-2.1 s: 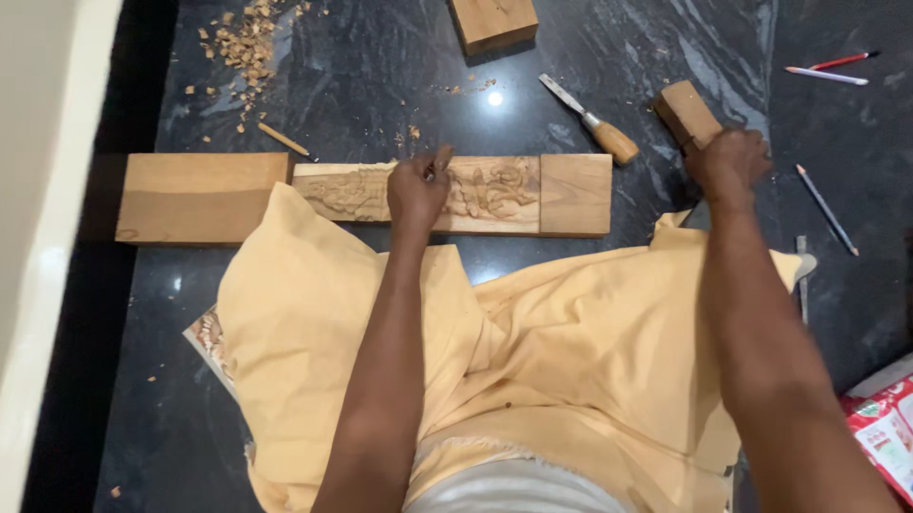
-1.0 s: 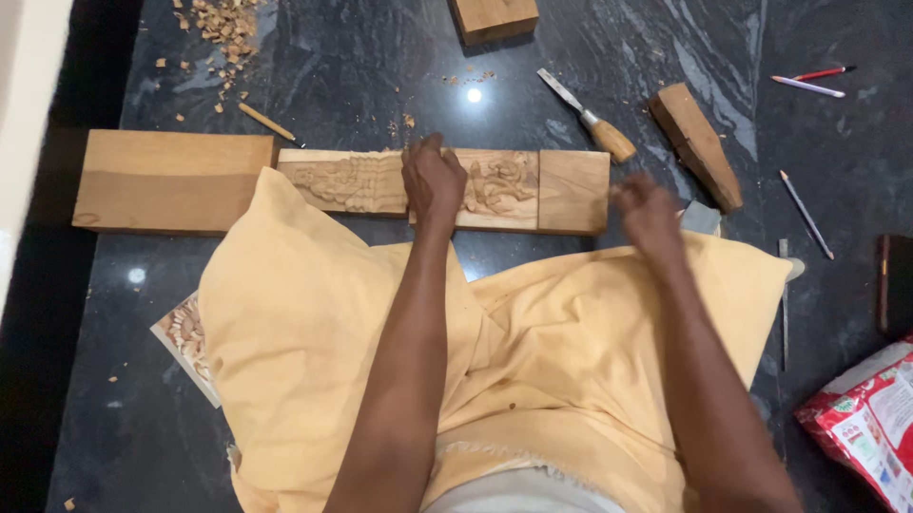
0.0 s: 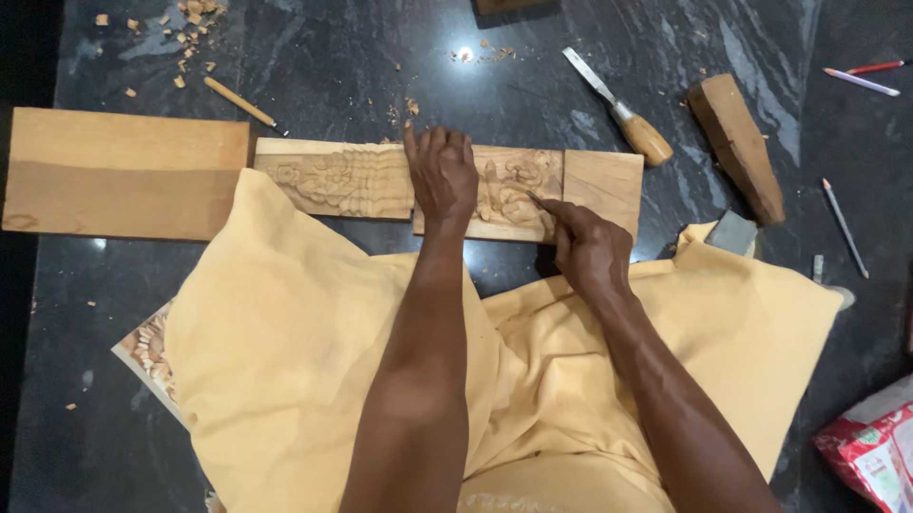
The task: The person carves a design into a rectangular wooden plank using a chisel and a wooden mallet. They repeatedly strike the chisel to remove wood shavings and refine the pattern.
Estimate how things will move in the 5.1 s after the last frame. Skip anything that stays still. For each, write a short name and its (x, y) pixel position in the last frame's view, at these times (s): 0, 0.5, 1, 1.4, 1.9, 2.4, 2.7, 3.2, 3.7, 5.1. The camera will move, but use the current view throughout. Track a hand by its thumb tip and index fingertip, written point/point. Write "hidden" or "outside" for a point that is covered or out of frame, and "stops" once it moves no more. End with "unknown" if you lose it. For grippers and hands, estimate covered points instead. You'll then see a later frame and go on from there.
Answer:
thin all-metal carving chisel: (544, 205) (531, 205) (535, 207) (530, 202) (542, 203) (532, 201) (533, 200) (554, 183) (531, 193) (529, 196)
left hand: (466, 136)/(461, 136) (468, 139)/(462, 144) (467, 144)/(468, 146) stops
right hand: (564, 226)/(546, 204) (535, 248)/(533, 208) (550, 242)/(537, 210) (555, 234)/(534, 206) (560, 230)/(544, 202) (548, 242)/(531, 203) (553, 226)/(535, 205) (572, 218)/(556, 185) (547, 232)/(534, 193) (532, 225)/(527, 198)

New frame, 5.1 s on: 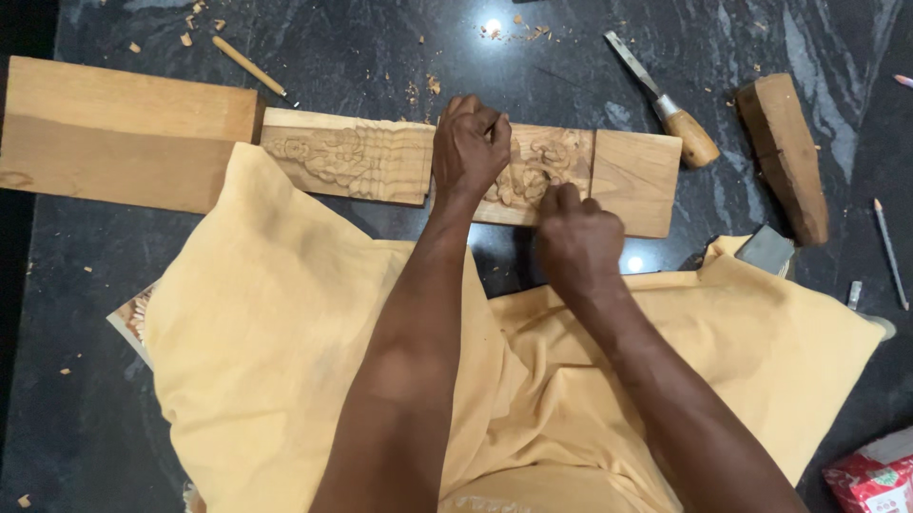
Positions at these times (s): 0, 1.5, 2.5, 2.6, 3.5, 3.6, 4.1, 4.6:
right hand: (554, 218)/(551, 189) (572, 224)/(563, 189) (573, 220)/(565, 182) (571, 217)/(563, 182) (584, 214)/(566, 186) (578, 213)/(565, 184) (572, 203)/(558, 186) (582, 188)/(564, 181)

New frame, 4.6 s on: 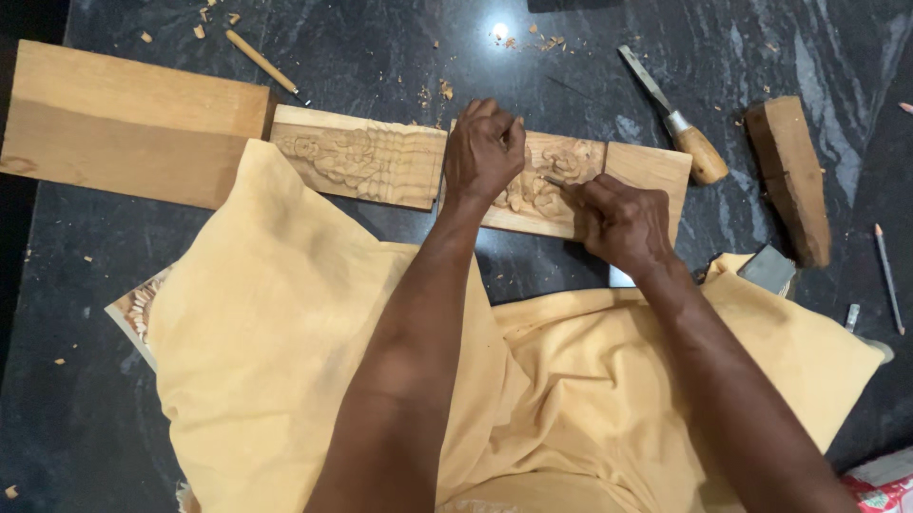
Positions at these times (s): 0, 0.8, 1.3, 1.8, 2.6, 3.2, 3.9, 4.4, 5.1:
thin all-metal carving chisel: (559, 185) (560, 186) (573, 188) (555, 182) (573, 179) (550, 185) (547, 181) stops
left hand: (516, 120)/(507, 140) (517, 120)/(508, 139) (515, 121)/(505, 142) (513, 119)/(505, 141) (508, 118)/(496, 139) (505, 120)/(497, 138) (500, 114)/(490, 128) (494, 113)/(486, 129) (499, 120)/(488, 140)
right hand: (586, 200)/(569, 193) (586, 203)/(567, 193) (601, 208)/(582, 192) (581, 203)/(567, 184) (597, 191)/(591, 181) (574, 201)/(560, 190) (565, 188)/(555, 183) (570, 195)/(560, 186) (563, 192)/(552, 188)

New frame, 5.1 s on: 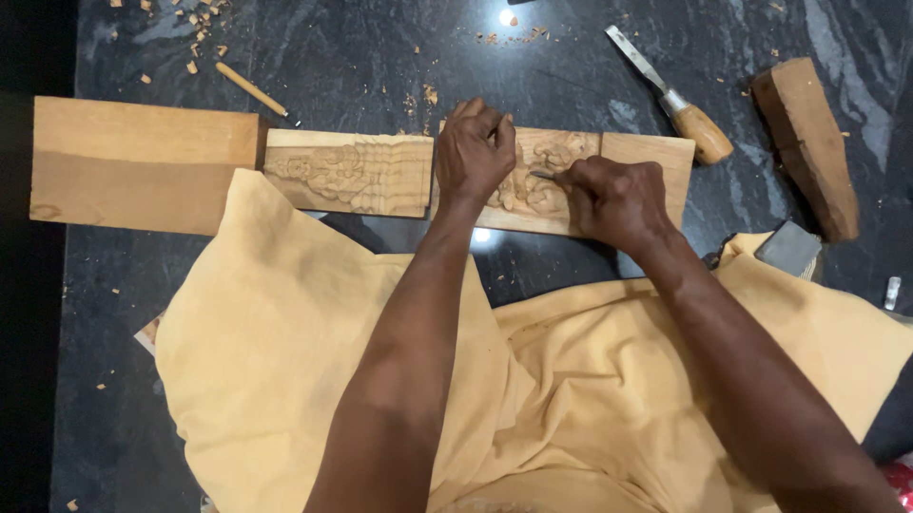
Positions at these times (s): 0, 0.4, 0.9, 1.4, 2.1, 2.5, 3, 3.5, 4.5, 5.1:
right hand: (574, 184)/(562, 182) (567, 178)/(561, 175) (575, 188)/(562, 182) (571, 219)/(554, 193) (563, 226)/(551, 192) (559, 228)/(548, 188) (568, 197)/(564, 198) (579, 197)/(570, 193) (564, 208)/(555, 192) (576, 189)/(559, 184)

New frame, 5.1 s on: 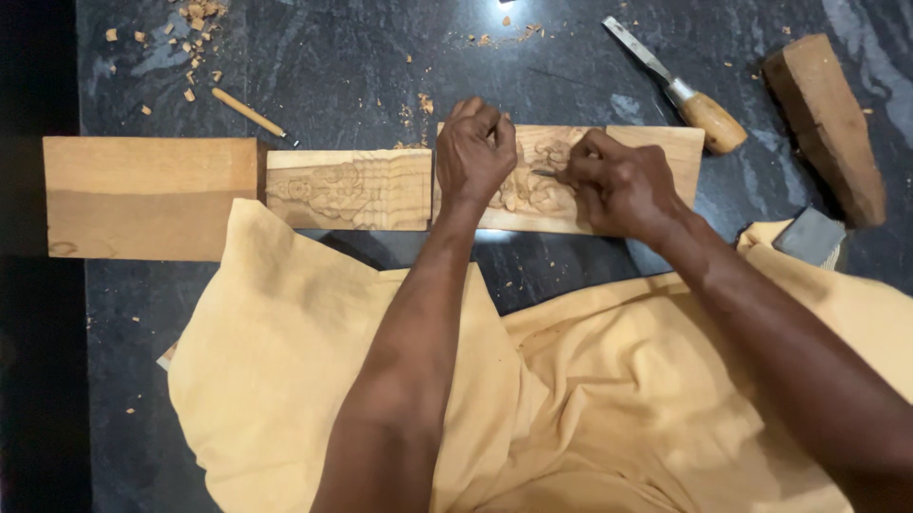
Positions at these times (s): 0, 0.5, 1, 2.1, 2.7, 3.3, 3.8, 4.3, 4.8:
thin all-metal carving chisel: (551, 172) (576, 159) (568, 168) (582, 172) (581, 179) (571, 169) (566, 172) stops
left hand: (500, 118)/(495, 135) (492, 106)/(486, 118) (505, 99)/(499, 111) (521, 108)/(515, 124) (518, 104)/(512, 118) (517, 108)/(513, 123) (516, 111)/(510, 130) (517, 105)/(512, 120) (515, 108)/(513, 120)
right hand: (582, 182)/(564, 179) (603, 169)/(591, 164) (602, 182)/(581, 171) (612, 168)/(594, 164) (622, 199)/(599, 181) (589, 187)/(576, 175) (587, 195)/(581, 182) (605, 194)/(584, 178) (591, 191)/(574, 182)

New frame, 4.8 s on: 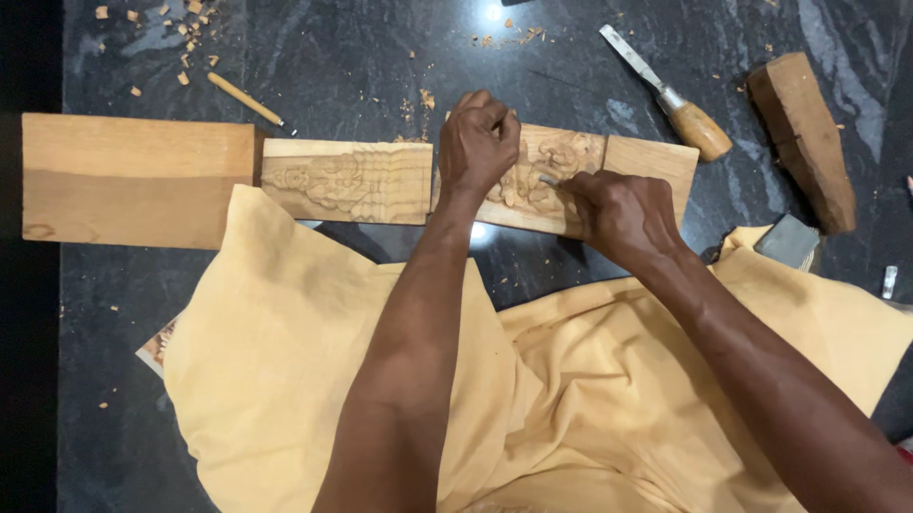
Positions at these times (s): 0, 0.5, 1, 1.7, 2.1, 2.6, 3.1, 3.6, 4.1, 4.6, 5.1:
thin all-metal carving chisel: (555, 182) (557, 178) (557, 182) (575, 192) (553, 177) (561, 177) (549, 196) (555, 179) (550, 182) (543, 195) (634, 114)
relief-carved wooden plank with plain end: (566, 182) (567, 182) (570, 187) (569, 188) (567, 182) (568, 195) (568, 198) (566, 181) (565, 193) (562, 194) (557, 153)
left hand: (506, 113)/(503, 125) (508, 114)/(504, 129) (515, 119)/(506, 137) (511, 117)/(505, 133) (510, 112)/(502, 128) (508, 125)/(502, 138) (510, 132)/(502, 147) (508, 111)/(501, 125) (506, 122)/(499, 137) (508, 127)/(502, 137) (502, 81)/(496, 93)
right hand: (578, 197)/(562, 187) (576, 193)/(564, 181) (580, 201)/(566, 187) (596, 219)/(586, 199) (576, 191)/(564, 181) (575, 182)/(562, 180) (586, 202)/(568, 191) (577, 189)/(571, 183) (569, 188)/(574, 185) (577, 190)/(581, 179) (639, 148)/(643, 121)

